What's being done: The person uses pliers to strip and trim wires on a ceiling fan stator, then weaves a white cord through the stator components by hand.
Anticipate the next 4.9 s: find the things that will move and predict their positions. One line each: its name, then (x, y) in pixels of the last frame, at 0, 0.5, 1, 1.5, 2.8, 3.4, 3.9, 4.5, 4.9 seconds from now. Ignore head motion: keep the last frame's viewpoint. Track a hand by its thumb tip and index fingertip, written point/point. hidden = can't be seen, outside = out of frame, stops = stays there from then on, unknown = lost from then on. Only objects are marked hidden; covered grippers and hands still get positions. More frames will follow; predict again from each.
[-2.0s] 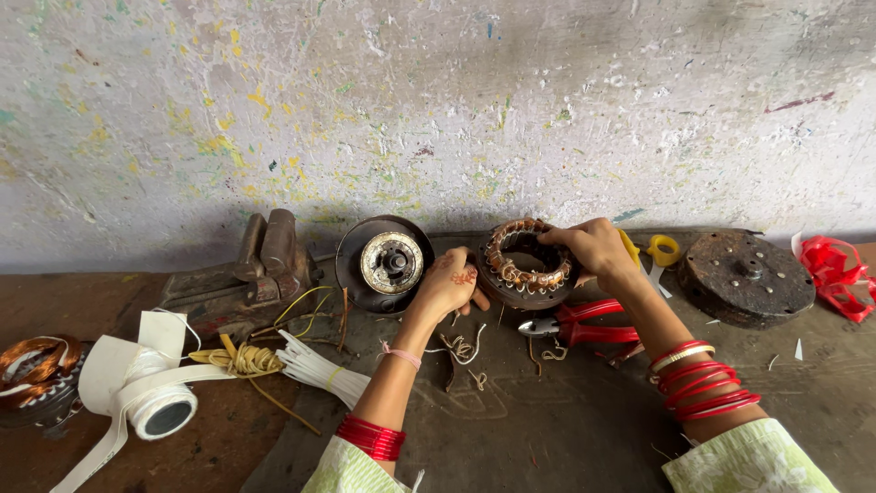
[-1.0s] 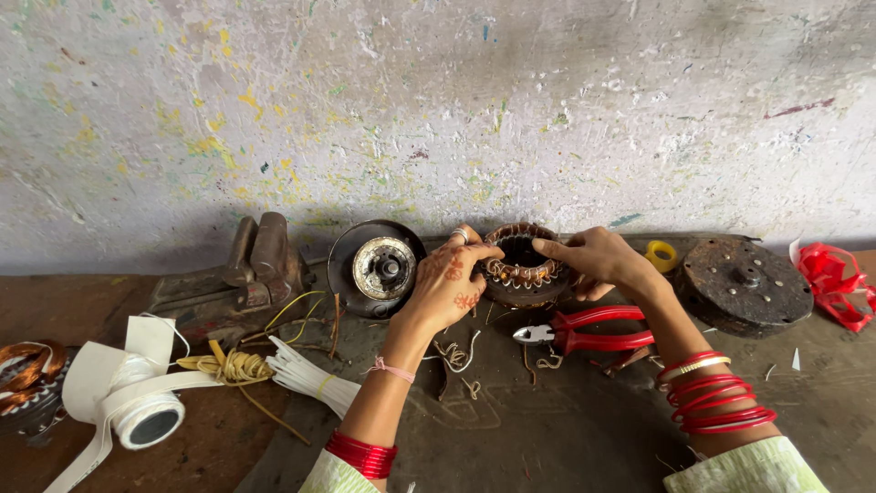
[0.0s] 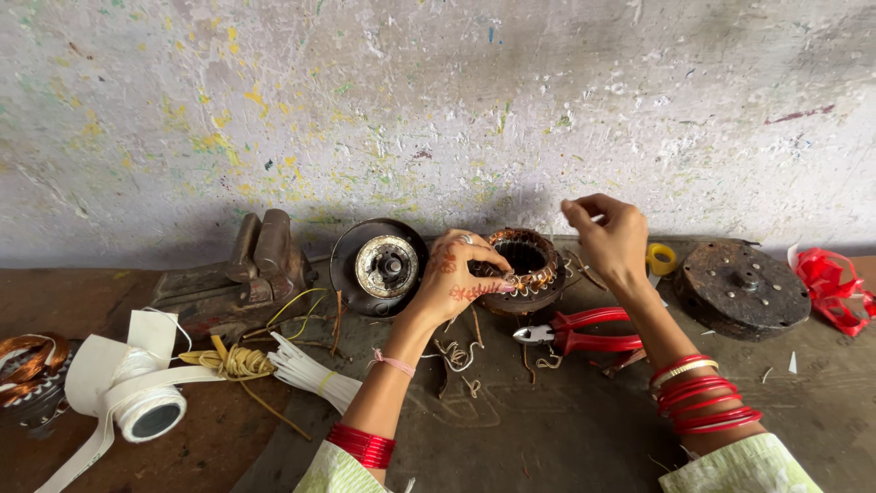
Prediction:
copper-wound fan stator: (520, 266) (511, 267) (519, 266) (518, 266) (518, 267) (506, 258) (498, 255) (529, 283) (512, 260)
red-handled cutting pliers: (567, 333) (567, 333) (567, 333) (567, 333) (567, 333) (559, 324) (548, 316) (575, 357) (572, 267)
left hand: (513, 292)/(503, 270) (489, 239)/(488, 245) (507, 260)/(501, 256) (487, 243)/(493, 248) (508, 259)/(498, 262) (500, 269)/(495, 263) (495, 262)/(491, 258) (528, 280)/(519, 283) (505, 264)/(503, 262)
right hand: (569, 206)/(574, 211) (494, 286)/(495, 261) (563, 209)/(560, 217) (572, 211)/(574, 205) (594, 333)/(573, 306) (611, 350)/(568, 284) (599, 342)/(567, 295) (624, 382)/(572, 329) (607, 299)/(581, 256)

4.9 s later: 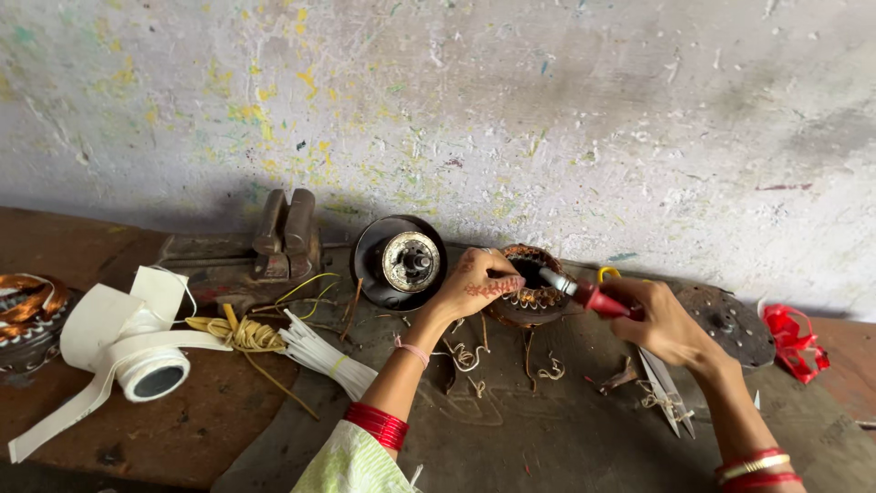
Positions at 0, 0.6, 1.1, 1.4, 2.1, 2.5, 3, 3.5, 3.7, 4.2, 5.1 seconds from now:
red-handled cutting pliers: (589, 294) (586, 272) (582, 278) (582, 283) (574, 290) (568, 297) (567, 297) (570, 302) (574, 305) (573, 308) (620, 284)
left hand: (522, 283)/(518, 281) (525, 278)/(518, 273) (533, 281)/(523, 275) (528, 275)/(519, 270) (531, 281)/(523, 274) (532, 280)/(524, 272) (524, 250)/(517, 250) (535, 315)/(537, 276) (539, 313)/(538, 276) (533, 309)/(537, 280) (555, 329)/(540, 280)
right hand: (616, 327)/(593, 286) (605, 288)/(597, 251) (596, 285)/(597, 258) (605, 290)/(601, 262) (618, 301)/(604, 273) (610, 307)/(603, 290) (606, 303)/(605, 292) (604, 316)/(603, 298) (594, 314)/(606, 302) (604, 320)/(602, 315) (613, 299)/(630, 281)

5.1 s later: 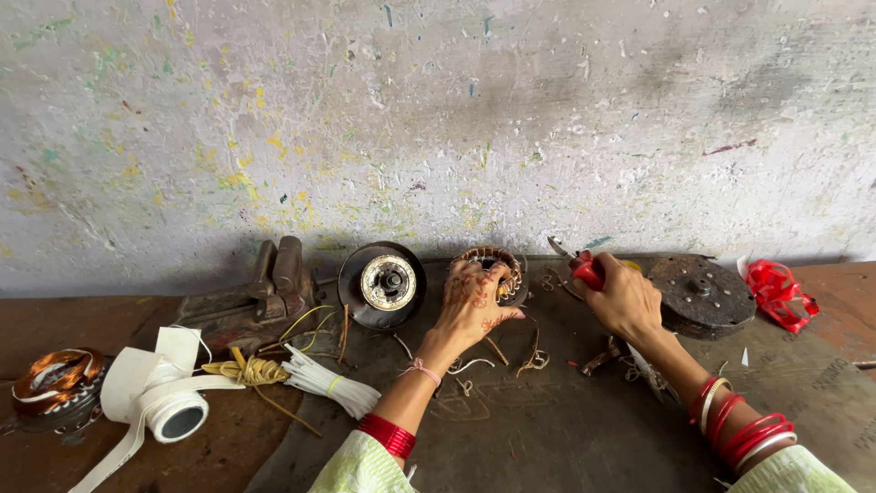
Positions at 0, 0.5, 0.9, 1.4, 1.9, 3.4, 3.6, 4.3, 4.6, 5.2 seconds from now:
red-handled cutting pliers: (583, 267) (565, 250) (564, 258) (549, 272) (543, 272) (543, 276) (545, 280) stops
left hand: (523, 319)/(505, 275) (511, 283)/(498, 281) (505, 273)/(500, 284) (488, 269)/(492, 268) (501, 297)/(494, 288) (500, 297)/(493, 280) (501, 299)/(493, 280) (500, 301)/(493, 288) (496, 301)/(489, 287) (498, 300)/(486, 291)
right hand: (576, 283)/(593, 263) (556, 267)/(564, 253) (552, 271)/(554, 291) (554, 286)/(554, 274) (569, 293)/(561, 247) (577, 294)/(552, 248) (576, 293)/(552, 250) (567, 286)/(551, 250) (568, 285)/(552, 247) (561, 283)/(550, 247)

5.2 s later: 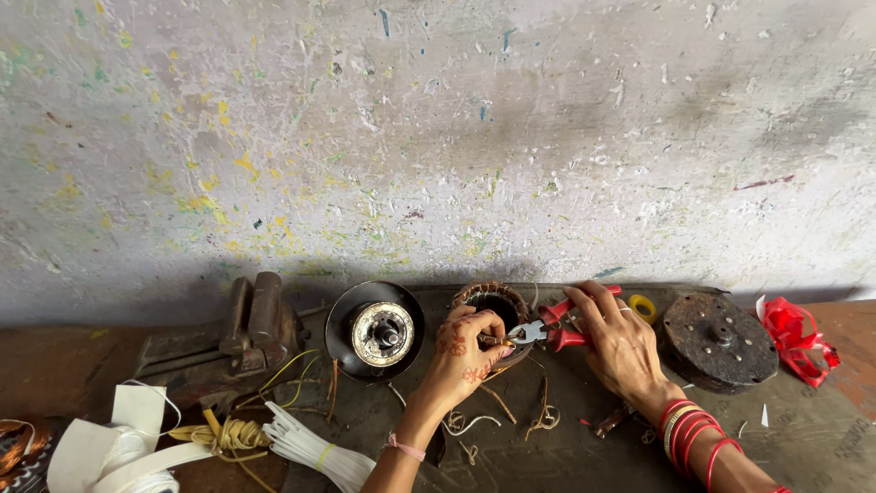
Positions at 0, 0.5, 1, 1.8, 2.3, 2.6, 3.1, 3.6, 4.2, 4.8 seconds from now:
red-handled cutting pliers: (556, 326) (555, 328) (563, 311) (569, 305) (570, 303) (565, 308) (563, 314) (558, 323) (566, 317) (581, 303)
left hand: (510, 349)/(497, 338) (511, 350)/(501, 322) (518, 329)/(510, 328) (523, 345)/(508, 324) (530, 358)/(508, 325) (526, 370)/(507, 329) (509, 351)/(501, 332) (515, 340)/(504, 332) (504, 327)/(508, 326) (514, 335)/(503, 334)
right hand: (581, 328)/(570, 288) (582, 326)/(572, 286) (602, 340)/(583, 283) (597, 332)/(588, 280) (603, 333)/(590, 281) (601, 335)/(583, 282) (600, 339)/(580, 285) (596, 346)/(576, 289) (604, 342)/(585, 289) (601, 327)/(598, 283)

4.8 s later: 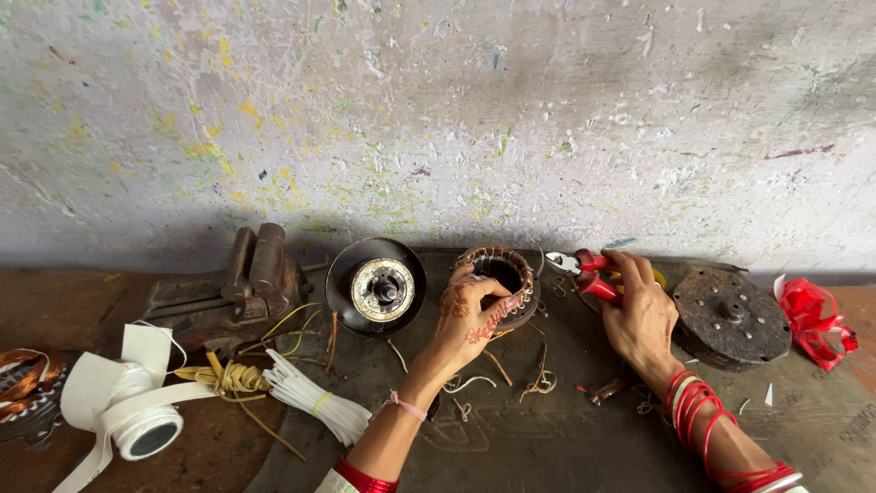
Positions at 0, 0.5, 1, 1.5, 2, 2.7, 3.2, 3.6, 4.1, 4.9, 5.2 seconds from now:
red-handled cutting pliers: (590, 273) (592, 274) (575, 288) (573, 288) (571, 289) (571, 293) (573, 299) (590, 285) stops
left hand: (517, 299)/(507, 298) (511, 297)/(508, 297) (496, 285)/(495, 248) (498, 312)/(498, 280) (496, 294)/(498, 283) (523, 329)/(510, 301) (528, 335)/(510, 317) (524, 328)/(507, 301) (543, 327)/(519, 290) (544, 325)/(509, 291) (510, 286)/(467, 242)
right hand: (609, 297)/(609, 253) (608, 300)/(611, 255) (610, 317)/(594, 259) (609, 317)/(592, 261) (609, 319)/(591, 260) (607, 304)/(591, 258) (623, 309)/(591, 251) (636, 303)/(613, 247) stops

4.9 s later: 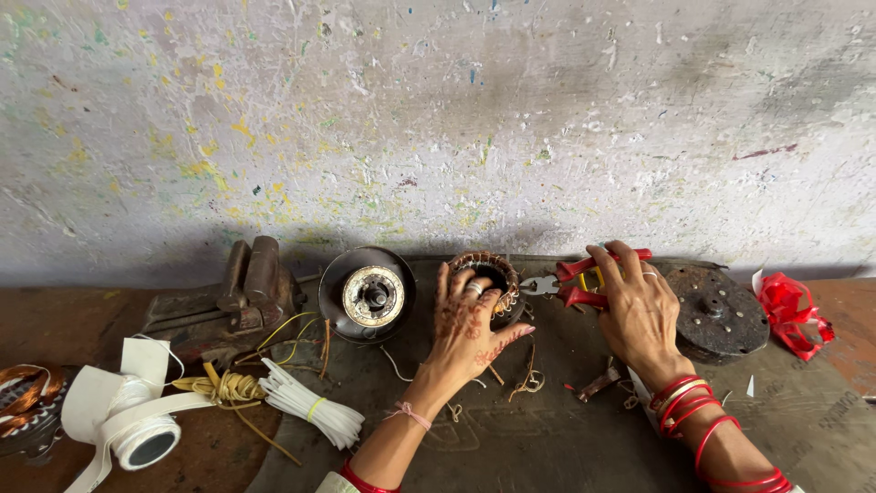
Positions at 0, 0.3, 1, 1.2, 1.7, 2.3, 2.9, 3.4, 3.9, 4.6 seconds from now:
copper-wound fan stator: (483, 286) (484, 287) (483, 288) (484, 289) (505, 292) (514, 295) stops
red-handled cutting pliers: (569, 282) (568, 282) (567, 285) (568, 283) (584, 299) (577, 305) (576, 308) (574, 310) (574, 310) (577, 319)
left hand: (530, 325)/(497, 293) (496, 287)/(455, 247) (477, 286)/(449, 261) (476, 291)/(455, 260) (500, 306)/(484, 256) (509, 311)/(493, 258) (516, 313)/(500, 259) (515, 314)/(503, 261) (501, 306)/(493, 257) (504, 309)/(499, 259)
right hand: (615, 305)/(592, 248) (613, 304)/(591, 248) (613, 307)/(591, 249) (613, 306)/(592, 247) (624, 296)/(591, 253) (614, 297)/(580, 260) (619, 289)/(582, 263) (602, 293)/(586, 273) (602, 297)/(588, 274) (600, 317)/(590, 291)

